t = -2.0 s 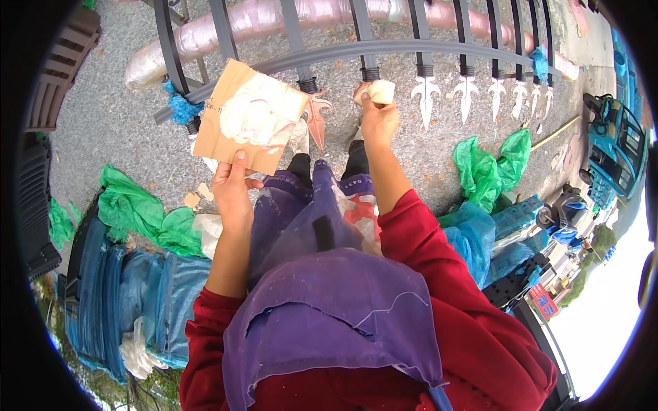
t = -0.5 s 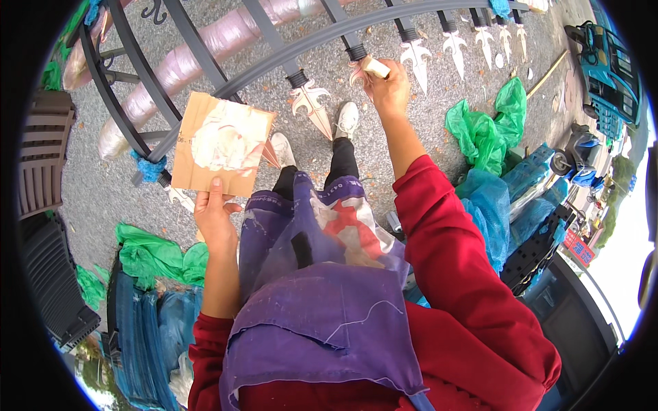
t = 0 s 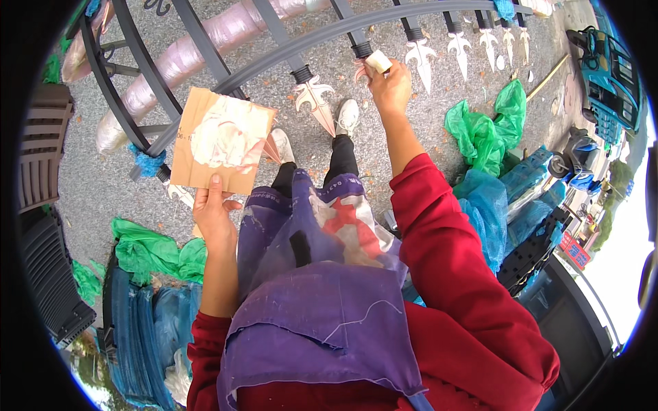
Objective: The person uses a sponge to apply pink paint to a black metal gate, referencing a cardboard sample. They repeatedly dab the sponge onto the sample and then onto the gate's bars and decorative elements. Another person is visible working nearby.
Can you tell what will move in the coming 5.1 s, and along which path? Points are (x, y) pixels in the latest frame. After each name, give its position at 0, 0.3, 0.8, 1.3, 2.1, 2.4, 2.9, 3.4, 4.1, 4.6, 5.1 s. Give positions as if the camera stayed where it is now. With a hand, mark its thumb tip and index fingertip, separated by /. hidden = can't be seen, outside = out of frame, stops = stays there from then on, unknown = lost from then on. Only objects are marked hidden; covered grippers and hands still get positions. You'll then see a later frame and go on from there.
cardboard palette with pink paint: (222, 142) (219, 142) (223, 136) (248, 121) (316, 112) (314, 111) (298, 115) (302, 110) (372, 72) (356, 72) (343, 80)
pale yellow sponge: (377, 63) (378, 63) (373, 69) (418, 91) (424, 48) (426, 53) (428, 47) (423, 51) (410, 58) (422, 61) (428, 107)
left hand: (215, 177)/(218, 174) (212, 178)/(216, 175) (214, 173)/(219, 171) (236, 156)/(238, 154) (312, 148)/(308, 147) (310, 148)/(308, 147) (290, 154)/(290, 153) (291, 148)/(292, 147) (369, 104)/(365, 106) (356, 106)/(351, 108) (342, 114)/(341, 115)
right hand: (378, 72)/(384, 68) (379, 71)/(382, 65) (378, 79)/(384, 71) (407, 89)/(418, 91) (425, 61)/(428, 62) (428, 63)/(428, 62) (425, 60)/(430, 60) (426, 62)/(431, 65) (421, 67)/(423, 64) (423, 69)/(431, 69) (428, 112)/(432, 109)

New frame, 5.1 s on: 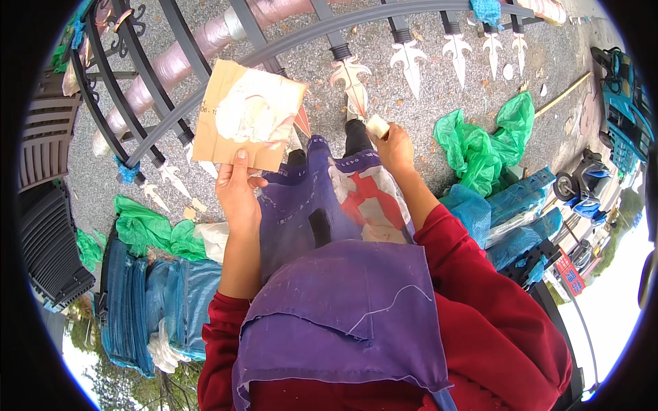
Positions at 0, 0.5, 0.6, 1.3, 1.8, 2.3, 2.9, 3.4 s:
cardboard palette with pink paint: (249, 116) (254, 108) (257, 108) (286, 93) (300, 79) (335, 69) (348, 69) (351, 68)
pale yellow sponge: (376, 126) (395, 132) (419, 115) (427, 60) (401, 62) (454, 52) (449, 48) (443, 48)
left hand: (241, 152)/(247, 150) (244, 145)/(249, 142) (247, 143)/(250, 141) (271, 124)/(274, 127) (285, 112)/(285, 113) (321, 101)/(319, 102) (338, 101)/(335, 101) (340, 100)/(337, 101)
right hand: (375, 132)/(383, 128) (393, 136)/(399, 134) (410, 120)/(419, 119) (418, 70)/(424, 68) (408, 76)/(410, 70) (451, 58)/(460, 65) (450, 54)/(455, 44) (449, 52)/(450, 42)

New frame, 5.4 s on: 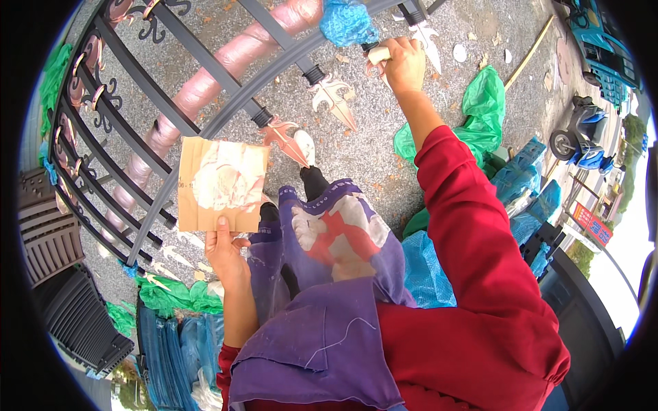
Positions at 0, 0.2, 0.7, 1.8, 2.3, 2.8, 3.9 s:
cardboard palette with pink paint: (222, 185) (222, 183) (224, 182) (208, 220) (226, 194) (262, 160) (268, 159)
pale yellow sponge: (378, 55) (383, 60) (379, 57) (399, 91) (393, 68) (435, 48) (419, 43)
left hand: (221, 220)/(225, 217) (220, 219)/(224, 217) (221, 217)/(225, 215) (211, 251)/(216, 247) (231, 231)/(235, 227) (264, 201)/(269, 200) (270, 202)/(272, 198)
right hand: (384, 59)/(383, 49) (389, 59)/(385, 53) (382, 61)/(382, 54) (407, 96)/(403, 88) (397, 74)/(401, 67) (437, 53)/(438, 47) (427, 45)/(425, 37)

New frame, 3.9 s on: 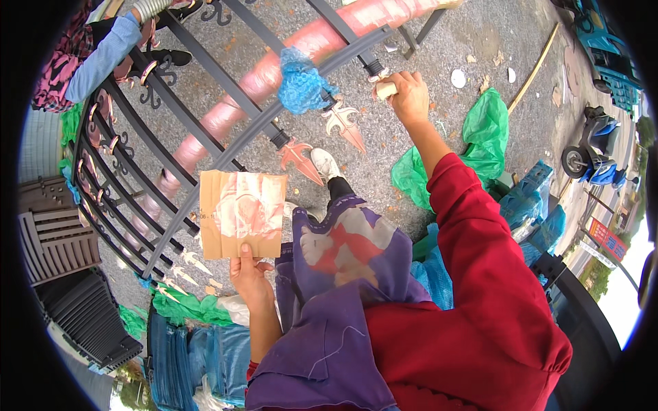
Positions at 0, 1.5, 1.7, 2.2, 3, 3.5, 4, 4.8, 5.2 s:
cardboard palette with pink paint: (243, 214) (217, 328) (222, 333) (223, 329) (202, 345) (164, 314) (134, 261) (130, 224) (142, 235)
pale yellow sponge: (386, 89) (331, 186) (324, 192) (347, 193) (212, 345) (160, 298) (126, 249) (118, 140) (120, 105)
left hand: (243, 248)/(247, 244) (234, 339)/(233, 333) (238, 343)/(237, 336) (240, 337)/(240, 332) (222, 356)/(221, 347) (184, 330)/(185, 321) (149, 281)/(153, 274) (139, 247)/(144, 243) (148, 256)/(152, 252)
right hand: (395, 89)/(391, 82) (339, 197)/(343, 185) (334, 204)/(337, 193) (354, 205)/(359, 191) (220, 350)/(214, 340) (170, 306)/(159, 295) (132, 253)/(121, 245) (123, 154)/(124, 142) (125, 108)/(119, 102)

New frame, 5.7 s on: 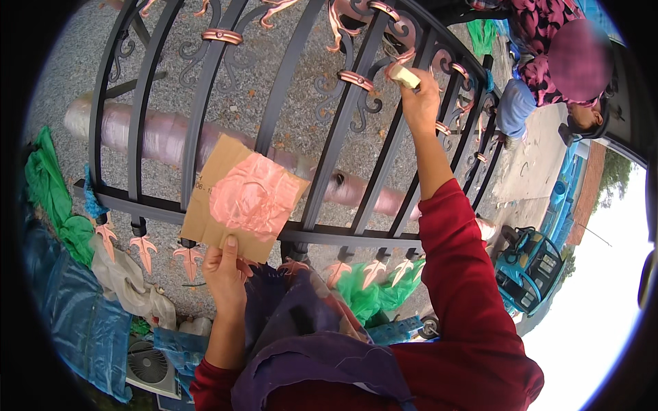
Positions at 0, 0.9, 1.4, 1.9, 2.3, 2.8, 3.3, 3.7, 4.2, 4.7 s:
cardboard palette with pink paint: (244, 198) (210, 190) (213, 188) (224, 184) (268, 128) (279, 120) (210, 153) (162, 196) (159, 204) (181, 209)
pale yellow sponge: (404, 76) (410, 45) (406, 46) (407, 49) (397, 75) (323, 130) (420, 62) (404, 44) (403, 46) (388, 25)
left hand: (230, 238)/(238, 244) (197, 226)/(199, 213) (200, 225)/(202, 212) (208, 220)/(210, 207) (250, 170)/(256, 165) (269, 156)/(274, 154) (194, 192)/(199, 182) (159, 231)/(160, 219) (159, 233)/(162, 218) (177, 238)/(182, 226)
right hand: (404, 86)/(405, 75) (406, 50)/(412, 42) (406, 52)/(405, 39) (413, 52)/(409, 41) (387, 84)/(390, 71) (337, 135)/(335, 117) (411, 74)/(414, 64) (406, 52)/(411, 43) (407, 51)/(407, 42) (389, 34)/(388, 22)

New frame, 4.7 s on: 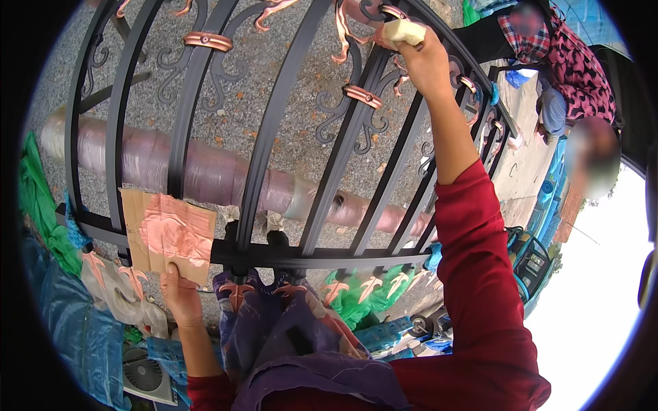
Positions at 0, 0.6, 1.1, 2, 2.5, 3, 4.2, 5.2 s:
cardboard palette with pink paint: (169, 235) (173, 233) (183, 229) (205, 169) (165, 190) stops
pale yellow sponge: (402, 34) (383, 43) (383, 42) (235, 202) (378, 56) (356, 48) (391, 7) (181, 188)
left hand: (167, 268)/(171, 253) (170, 265)/(173, 248) (176, 262)/(182, 257) (198, 216)/(209, 209) (160, 231)/(169, 224) (163, 231)/(171, 223) (162, 232)/(169, 222) (168, 227)/(176, 217)
right hand: (402, 44)/(402, 31) (386, 37)/(374, 32) (389, 34)/(377, 27) (256, 196)/(243, 179) (368, 76)/(372, 64) (366, 54)/(357, 40) (379, 19)/(380, 6) (198, 192)/(186, 177)

